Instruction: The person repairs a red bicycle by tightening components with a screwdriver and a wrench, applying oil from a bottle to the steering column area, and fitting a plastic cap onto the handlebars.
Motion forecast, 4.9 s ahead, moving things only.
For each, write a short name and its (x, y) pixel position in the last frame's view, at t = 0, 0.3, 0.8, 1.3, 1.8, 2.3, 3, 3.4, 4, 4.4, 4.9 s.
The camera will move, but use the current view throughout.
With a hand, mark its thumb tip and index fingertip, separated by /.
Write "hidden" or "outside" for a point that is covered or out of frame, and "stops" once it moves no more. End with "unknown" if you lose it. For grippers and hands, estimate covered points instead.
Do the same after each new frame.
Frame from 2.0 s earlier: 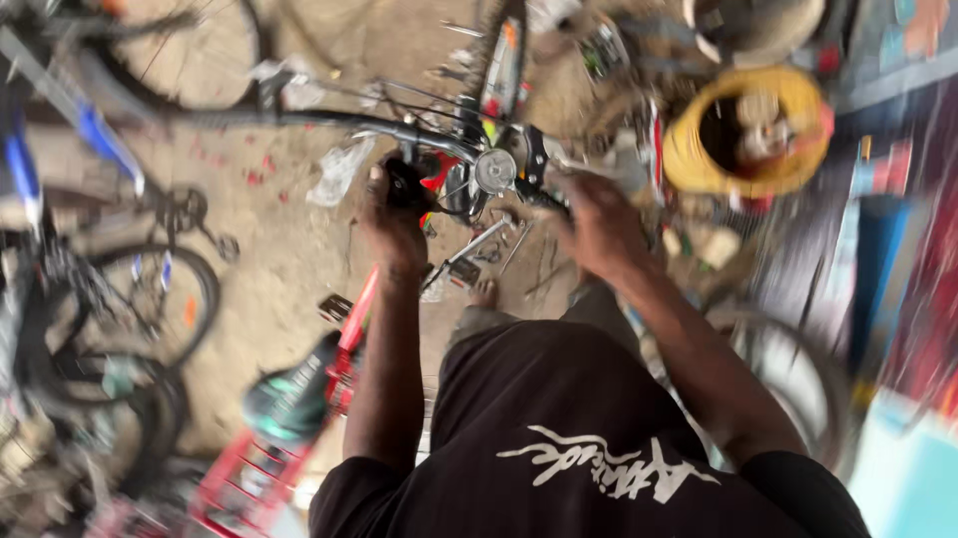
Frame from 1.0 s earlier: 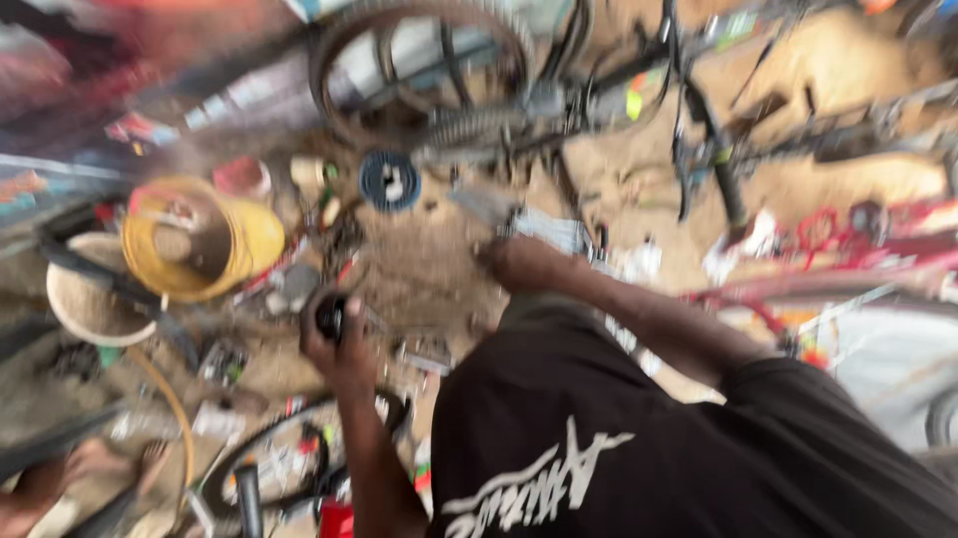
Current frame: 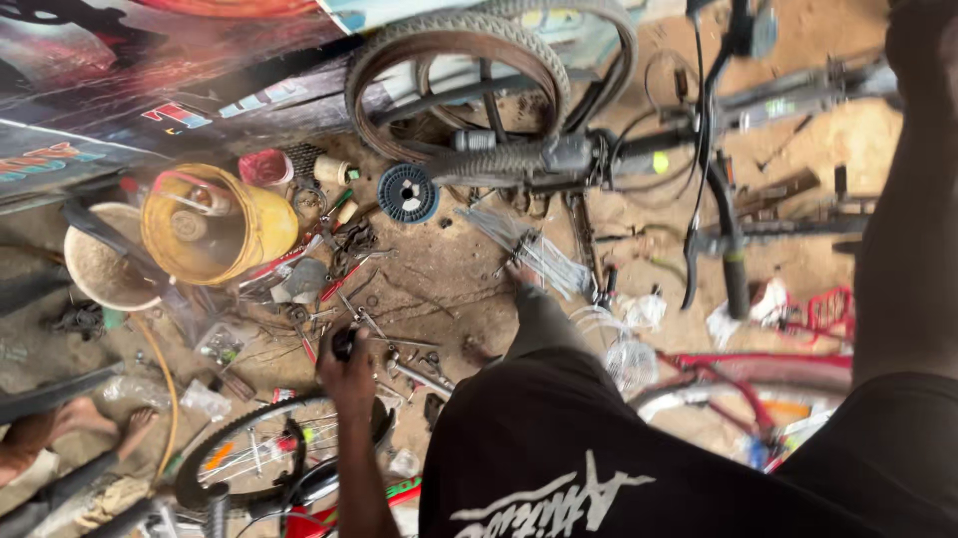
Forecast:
black round bell cap: (344, 344) (351, 370) (390, 437) (396, 429) (368, 494) outside outside outside outside outside outside
oil bottle with red nozzle: hidden hidden hidden hidden (247, 240) outside outside outside outside outside outside
left hand: (363, 333)/(352, 324) (370, 356)/(362, 356) (406, 420)/(390, 431) (407, 415)/(394, 424) (370, 486)/(370, 487) outside outside outside outside (386, 535)/(396, 535) outside
right hand: (911, 18)/(910, 18) outside unknown

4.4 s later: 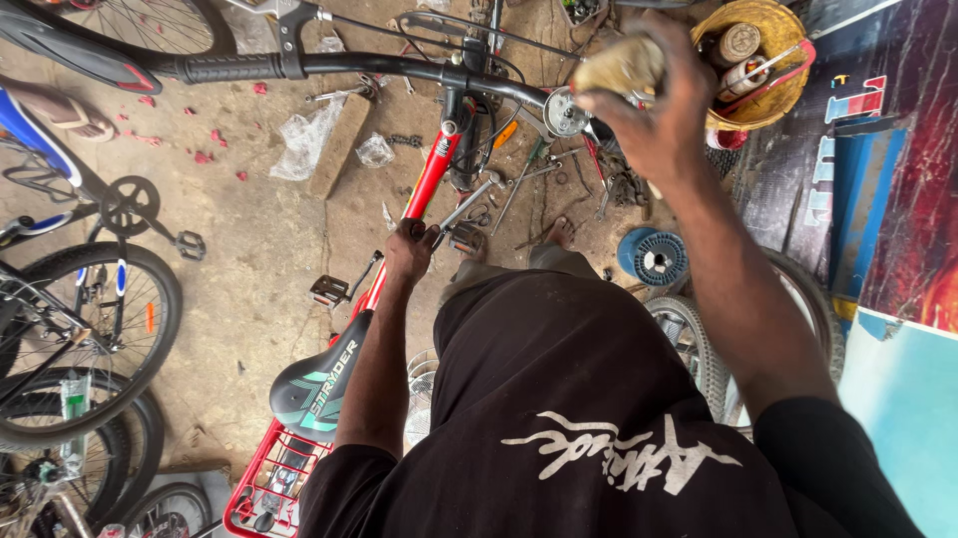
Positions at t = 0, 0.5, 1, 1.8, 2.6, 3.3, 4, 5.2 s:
red bicycle: (418, 206) (418, 206) (418, 206) (418, 206) (408, 247) (416, 237) (414, 238) (408, 235)
black round bell cap: (415, 230) (404, 249) (503, 226) (600, 176) stops
oil bottle with red nozzle: (617, 72) (593, 62) (628, 85) (667, 46) (653, 59) (663, 60) (688, 24) (597, 47)
left hand: (436, 229)/(420, 227) (422, 238)/(415, 245) (509, 204)/(519, 208) (590, 137)/(612, 139) (590, 135)/(605, 136) (594, 139)/(604, 129) (595, 134)/(608, 136) (609, 132)/(623, 137)
right hand: (578, 85)/(618, 32) (564, 91)/(595, 30) (594, 110)/(636, 55) (639, 69)/(672, 11) (636, 89)/(649, 26) (649, 91)/(659, 31) (677, 41)/outside (575, 74)/(590, 14)

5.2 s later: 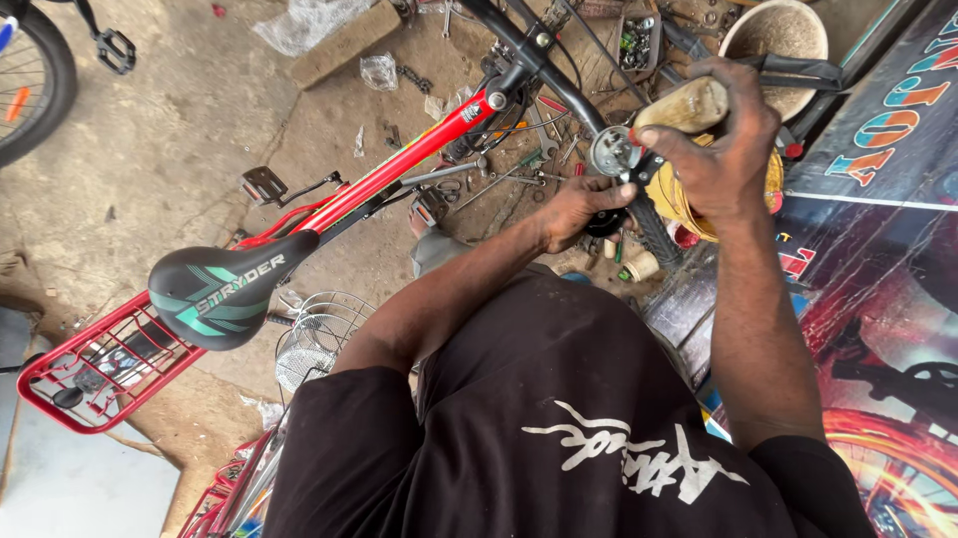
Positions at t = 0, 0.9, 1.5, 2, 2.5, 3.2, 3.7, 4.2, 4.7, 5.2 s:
red bicycle: (386, 176) (367, 157) (357, 162) (356, 166) (378, 192) (425, 204) (420, 205) (416, 185) stops
black round bell cap: (603, 221) (611, 223) (612, 223) (614, 225) (619, 227) (615, 225) (610, 225) (591, 253) (596, 304) (622, 353)
oil bottle with red nozzle: (681, 112) (649, 105) (626, 106) (678, 114) (754, 153) (837, 271) (796, 275) (699, 316) (654, 359) outside
left hand: (631, 188)/(635, 198) (639, 190)/(647, 206) (642, 191)/(646, 211) (643, 190)/(648, 209) (649, 189)/(641, 207) (622, 185)/(635, 194) (626, 177)/(630, 201) (609, 200)/(624, 237) (628, 256)/(630, 299) (652, 328)/(648, 344)
right hand: (649, 125)/(691, 79) (608, 122)/(664, 76) (590, 128)/(625, 75) (642, 125)/(697, 83) (724, 155)/(790, 116) (852, 272)/(862, 254) (823, 278)/(818, 270) (686, 320)/(732, 306) (631, 354)/(686, 354) outside

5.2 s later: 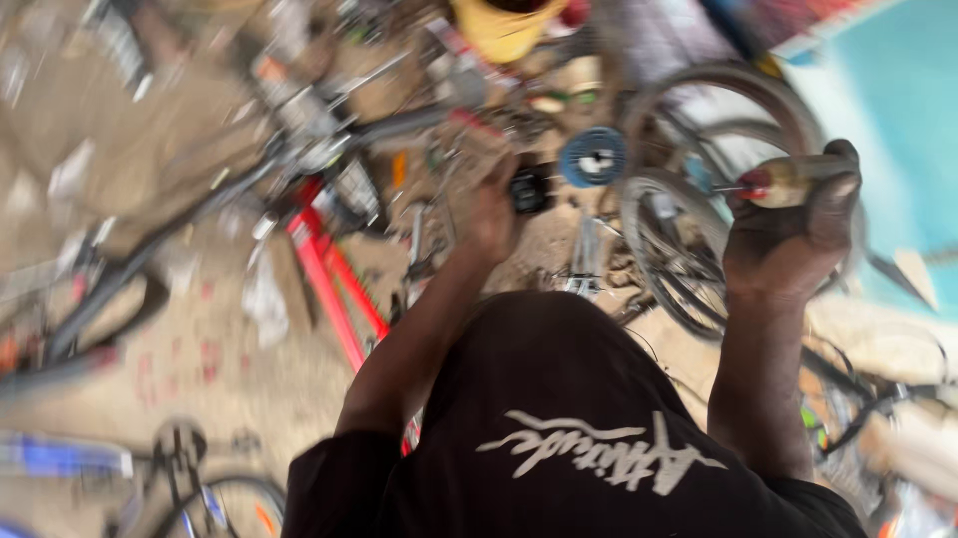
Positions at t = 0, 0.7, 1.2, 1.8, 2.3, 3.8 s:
black round bell cap: (528, 190) (613, 215) (599, 207) (518, 250) (441, 232) (323, 138)
oil bottle with red nozzle: (790, 181) outside hidden hidden hidden hidden
left hand: (509, 153)/(533, 159) (609, 175)/(627, 207) (596, 193)/(599, 197) (511, 228)/(499, 204) (417, 218)/(420, 199) (372, 156)/(374, 165)
right hand: (845, 180)/(831, 143) outside outside (521, 272)/(513, 224) (438, 247)/(422, 222) (359, 144)/(322, 133)

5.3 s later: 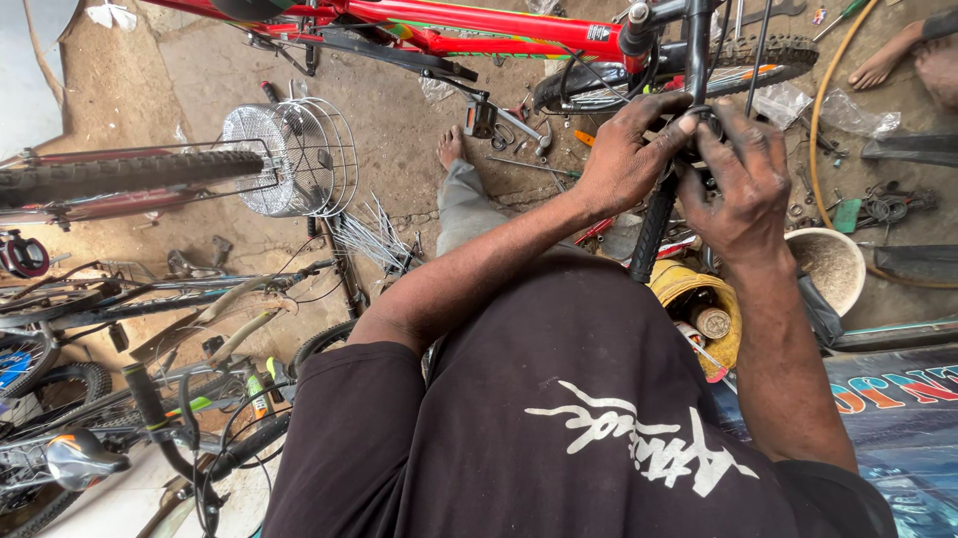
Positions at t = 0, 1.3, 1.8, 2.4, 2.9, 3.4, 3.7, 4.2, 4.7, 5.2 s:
red bicycle: (472, 22) (476, 21) (481, 20) (476, 21) (480, 17) (484, 16) (486, 19) (487, 14) (489, 16) (532, 24)
left hand: (689, 123)/(682, 96) (694, 109)/(695, 90) (687, 103)/(689, 96) (675, 87)/(682, 109) (676, 81)/(683, 105) (648, 91)/(659, 107) (629, 108)/(647, 132) (647, 144)/(691, 185) (653, 151)/(697, 183) (647, 163)/(673, 210)
right hand: (687, 159)/(700, 131) (684, 149)/(711, 134) (761, 146)/(777, 107) (754, 145)/(765, 111) (760, 146)/(778, 104) (677, 151)/(692, 106) (671, 137)/(698, 116) (661, 140)/(701, 132) (727, 116)/(731, 111) (650, 284)/(653, 284)

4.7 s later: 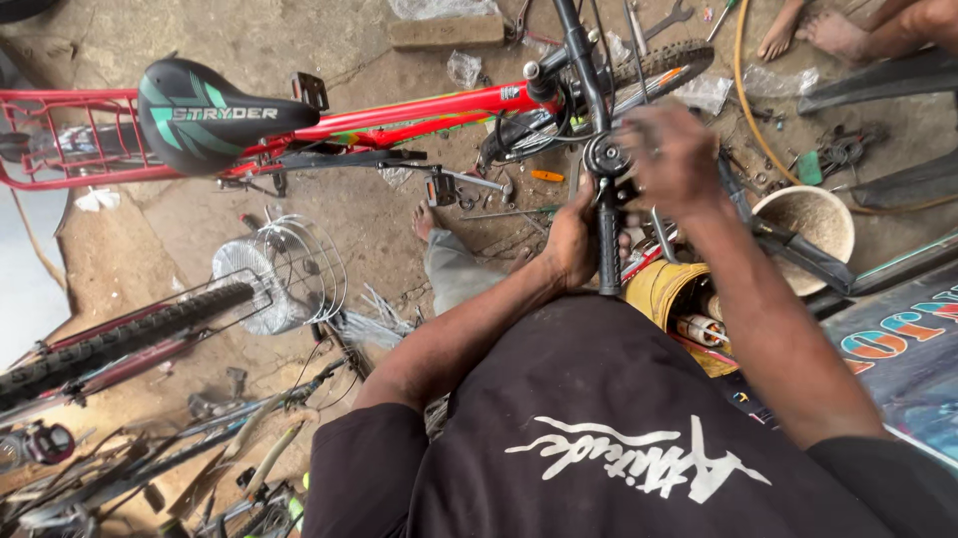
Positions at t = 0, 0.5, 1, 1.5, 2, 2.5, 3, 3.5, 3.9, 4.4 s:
red bicycle: (401, 115) (442, 110) (415, 117) (391, 119) (386, 116) (378, 118) (388, 113) (396, 110) stops
left hand: (581, 177)/(630, 192) (580, 188)/(619, 221) (528, 196)/(558, 228) (379, 220)/(377, 241) (323, 196)/(328, 210) (360, 223)/(361, 236) (395, 283)/(387, 287) (413, 275)/(404, 282) (433, 265)/(426, 270) (451, 246)/(439, 247)
right hand: (624, 132)/(629, 127) (637, 290)/(641, 289) (654, 284)/(654, 281) (617, 251)/(637, 239) (597, 241)/(630, 237) (636, 217)/(657, 206) unknown

